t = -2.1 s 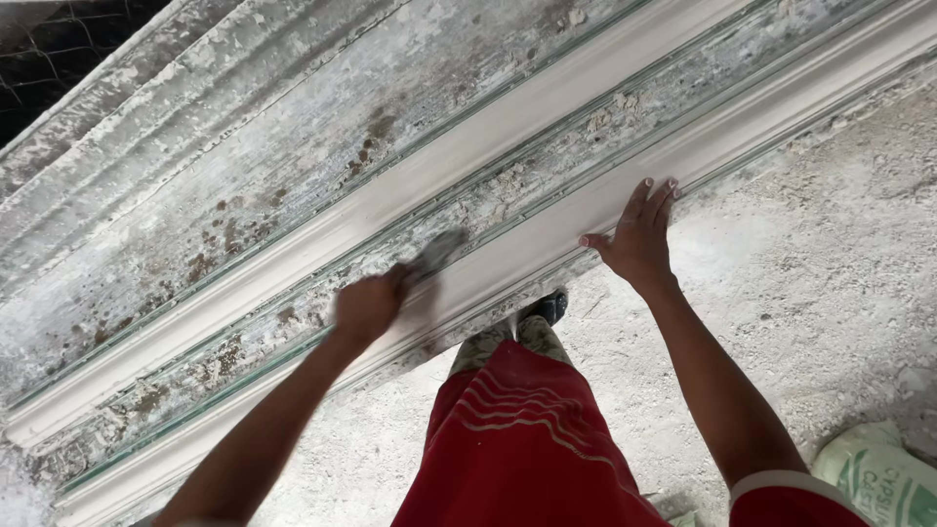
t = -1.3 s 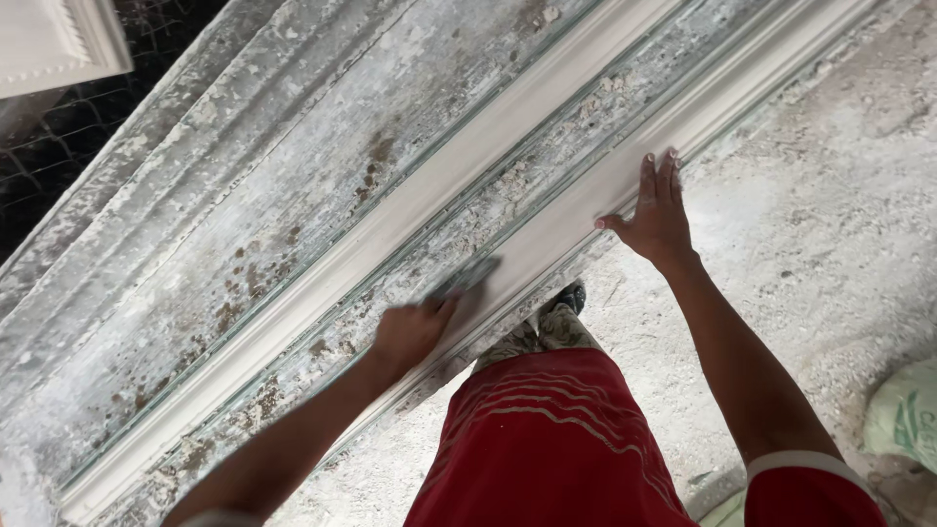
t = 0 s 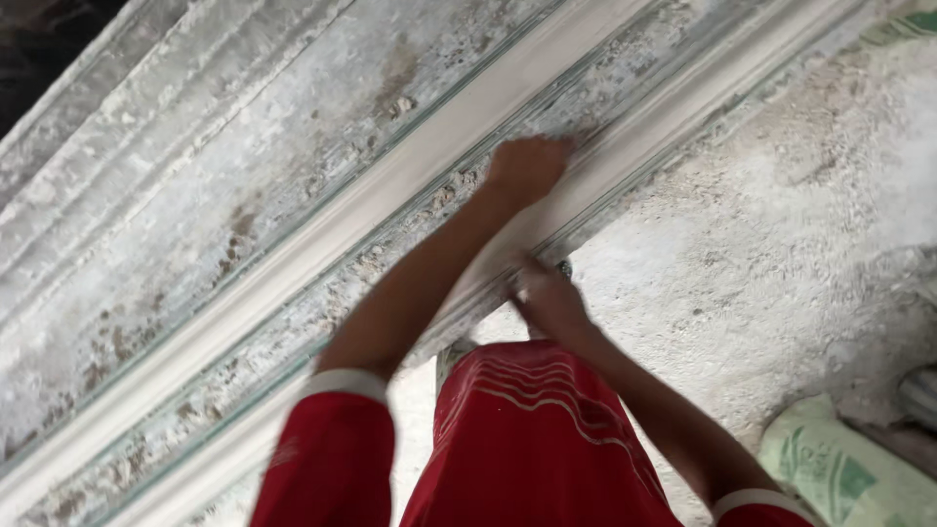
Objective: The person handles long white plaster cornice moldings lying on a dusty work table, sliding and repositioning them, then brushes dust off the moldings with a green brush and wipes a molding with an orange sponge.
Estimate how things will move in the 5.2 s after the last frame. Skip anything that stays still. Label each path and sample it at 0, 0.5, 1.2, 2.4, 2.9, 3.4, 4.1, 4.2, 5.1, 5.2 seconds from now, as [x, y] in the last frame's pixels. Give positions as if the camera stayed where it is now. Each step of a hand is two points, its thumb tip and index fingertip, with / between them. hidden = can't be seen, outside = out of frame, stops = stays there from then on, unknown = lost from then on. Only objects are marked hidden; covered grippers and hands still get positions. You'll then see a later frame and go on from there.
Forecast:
metal putty knife: [577, 142] [439, 246] [437, 249] [610, 138] [566, 173] [572, 147] [477, 217] [424, 255] [502, 193] [493, 201]
left hand: [559, 157]/[567, 146] [423, 270]/[424, 253] [417, 276]/[415, 258] [574, 171]/[588, 150] [524, 201]/[547, 178] [561, 163]/[559, 143] [466, 240]/[454, 228] [422, 269]/[411, 258] [495, 209]/[481, 203] [486, 212]/[472, 207]
right hand: [505, 289]/[523, 250] [577, 201]/[633, 138] [582, 199]/[639, 134] [585, 196]/[655, 127] [573, 210]/[635, 157] [676, 147]/[678, 121] [703, 99]/[757, 22] [703, 95]/[759, 18] [698, 96]/[775, 6] [697, 98]/[777, 5]

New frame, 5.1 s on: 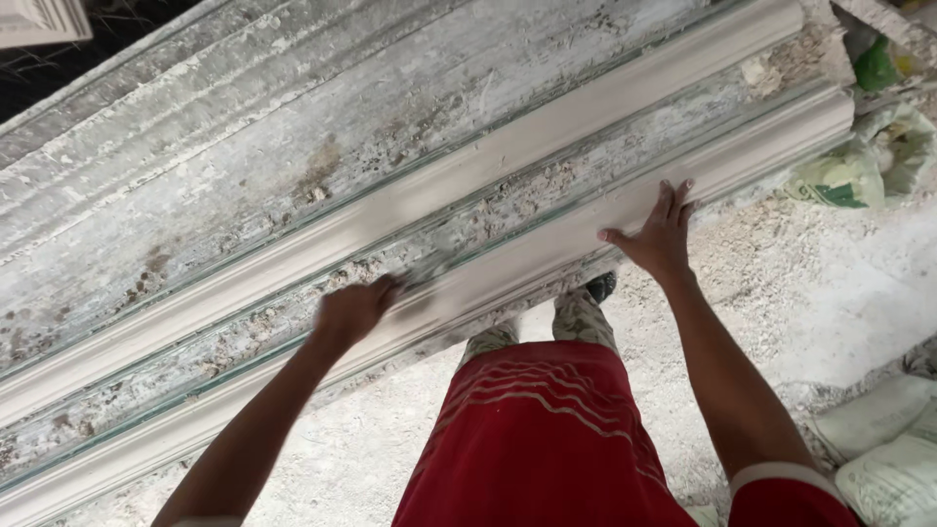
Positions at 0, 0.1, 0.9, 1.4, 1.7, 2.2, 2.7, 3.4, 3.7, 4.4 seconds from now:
metal putty knife: [414, 277] [403, 283] [480, 257] [580, 207] [549, 225] [586, 207] [715, 147] [685, 153] [542, 215] [550, 203]
left hand: [401, 292]/[396, 280] [391, 294]/[385, 283] [452, 284]/[468, 262] [545, 235]/[566, 213] [524, 250]/[536, 231] [552, 229]/[573, 207] [682, 171]/[680, 165] [671, 167]/[664, 155] [529, 231]/[520, 223] [533, 219]/[523, 212]
right hand: [596, 234]/[669, 177] [596, 236]/[670, 176] [728, 172]/[800, 127] [731, 169]/[801, 125] [727, 167]/[803, 121] [729, 164]/[805, 118] [729, 166]/[807, 121] [716, 178]/[791, 133] stops

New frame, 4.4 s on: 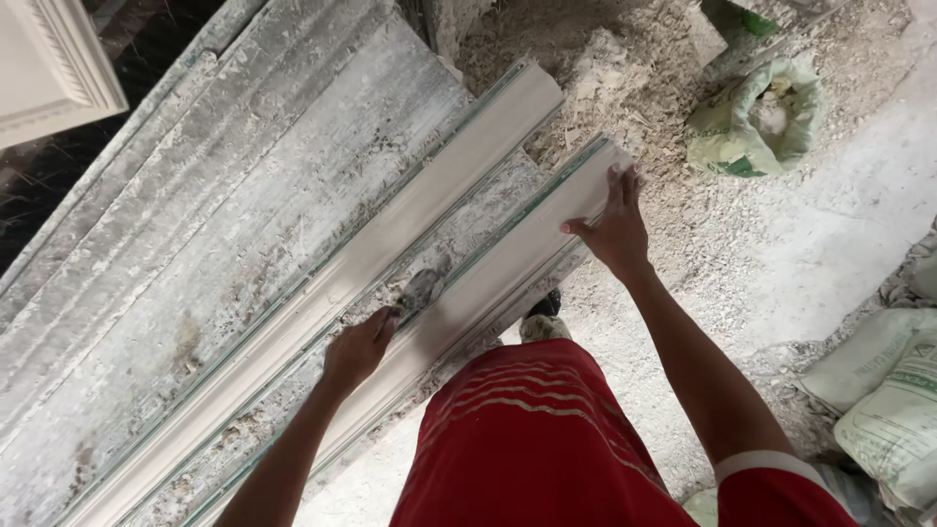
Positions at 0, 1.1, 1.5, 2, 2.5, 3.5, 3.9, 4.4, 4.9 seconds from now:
metal putty knife: [414, 294] [510, 214] [343, 506] [352, 481] outside outside outside outside outside
left hand: [396, 319]/[394, 308] [506, 246]/[504, 230] [364, 496]/[355, 493] [365, 509]/[375, 488] outside outside outside outside outside
right hand: [561, 228]/[619, 166] [567, 210]/[615, 141] [418, 323]/[405, 302] [351, 431]/[346, 422] outside outside outside outside outside

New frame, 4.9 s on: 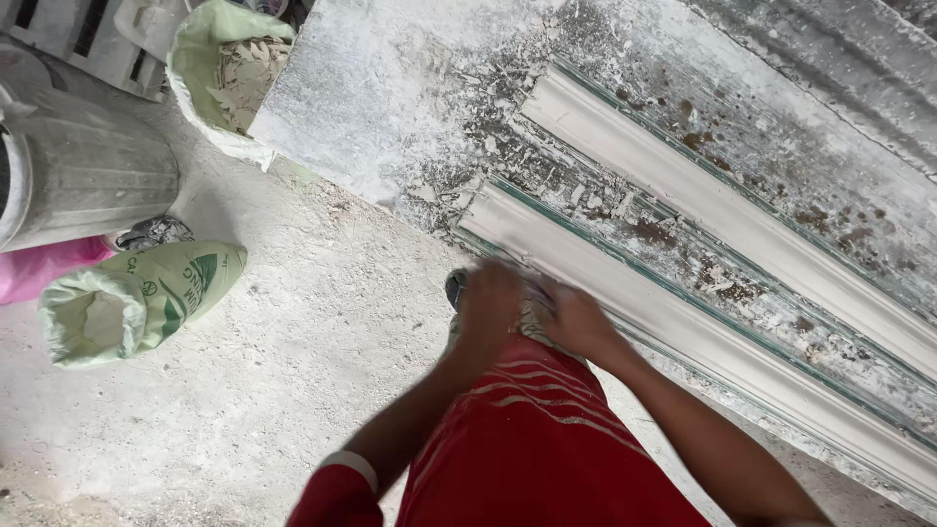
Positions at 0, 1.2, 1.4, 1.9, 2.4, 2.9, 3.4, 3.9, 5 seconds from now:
metal putty knife: [530, 290] [405, 227] [370, 335] [523, 292] [516, 260] [547, 281] [599, 311] [623, 327] [673, 373]
left hand: [505, 283]/[502, 267] [405, 261]/[392, 224] [395, 343]/[361, 319] [494, 306]/[503, 281] [482, 254]/[509, 251] [522, 271]/[536, 268] [579, 298]/[591, 298] [600, 310]/[620, 316] [639, 365]/[650, 358]
right hand: [536, 310]/[531, 280] [547, 362]/[543, 335] [576, 361]/[573, 343] [630, 361]/[670, 353] [622, 340]/[680, 368] [622, 336]/[679, 372] [618, 337]/[674, 371] [609, 336]/[664, 377] [663, 406]/[690, 415]

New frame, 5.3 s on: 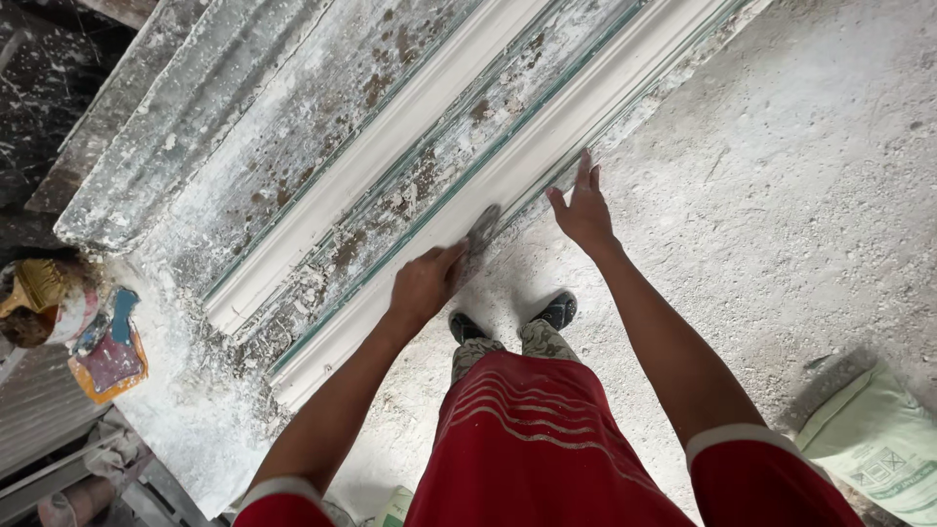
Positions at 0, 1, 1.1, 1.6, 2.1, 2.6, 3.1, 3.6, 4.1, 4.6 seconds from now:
metal putty knife: [477, 237] [510, 200] [555, 161] [551, 172] [531, 203] [637, 113] [588, 143] [638, 105] [703, 50] [659, 88]
left hand: [455, 265]/[461, 244] [503, 216]/[512, 193] [538, 187]/[548, 158] [545, 202]/[543, 170] [507, 220]/[543, 187] [604, 144]/[611, 121] [552, 181]/[575, 143] [627, 132]/[629, 95] [688, 91]/[687, 86] [645, 132]/[656, 96]
right hand: [547, 189]/[591, 146] [543, 193]/[586, 152] [544, 197]/[586, 151] [544, 206]/[612, 171] [622, 179]/[641, 160] [669, 100]/[700, 71] [688, 40]/outside [686, 52]/outside [711, 40]/outside [762, 58]/[758, 68]

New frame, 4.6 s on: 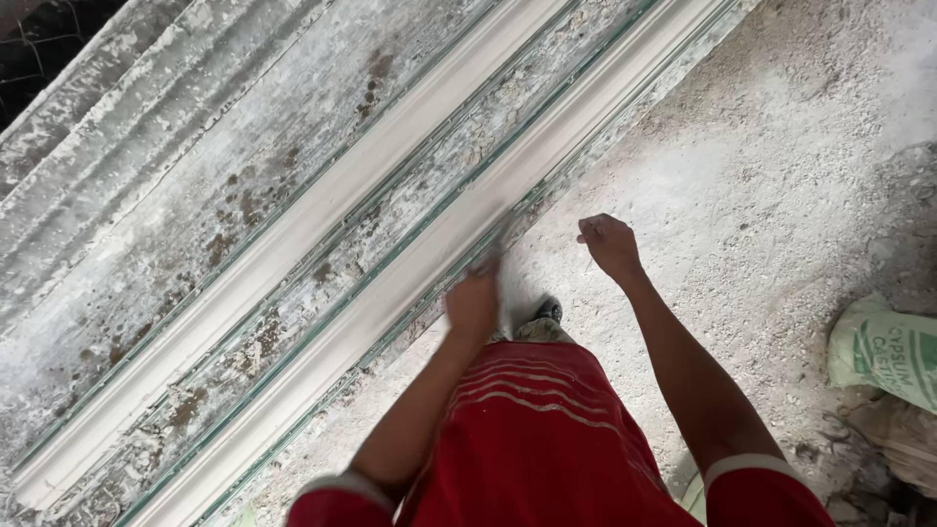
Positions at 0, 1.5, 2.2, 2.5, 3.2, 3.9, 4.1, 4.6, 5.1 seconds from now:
metal putty knife: [496, 242] [539, 182] [618, 101] [496, 236] [640, 99] [660, 73] [631, 84] [633, 88] [726, 1]
left hand: [487, 280]/[495, 248] [517, 203]/[530, 177] [605, 112]/[615, 97] [474, 266]/[486, 231] [611, 129]/[621, 101] [641, 99]/[641, 88] [631, 100]/[618, 91] [629, 105]/[628, 83] [694, 39]/[696, 9]
right hand: [579, 220]/[580, 224] [586, 187]/[590, 173] [666, 69]/[680, 44] [665, 77]/[672, 40] [710, 59]/[719, 16] outside outside [733, 7]/outside outside

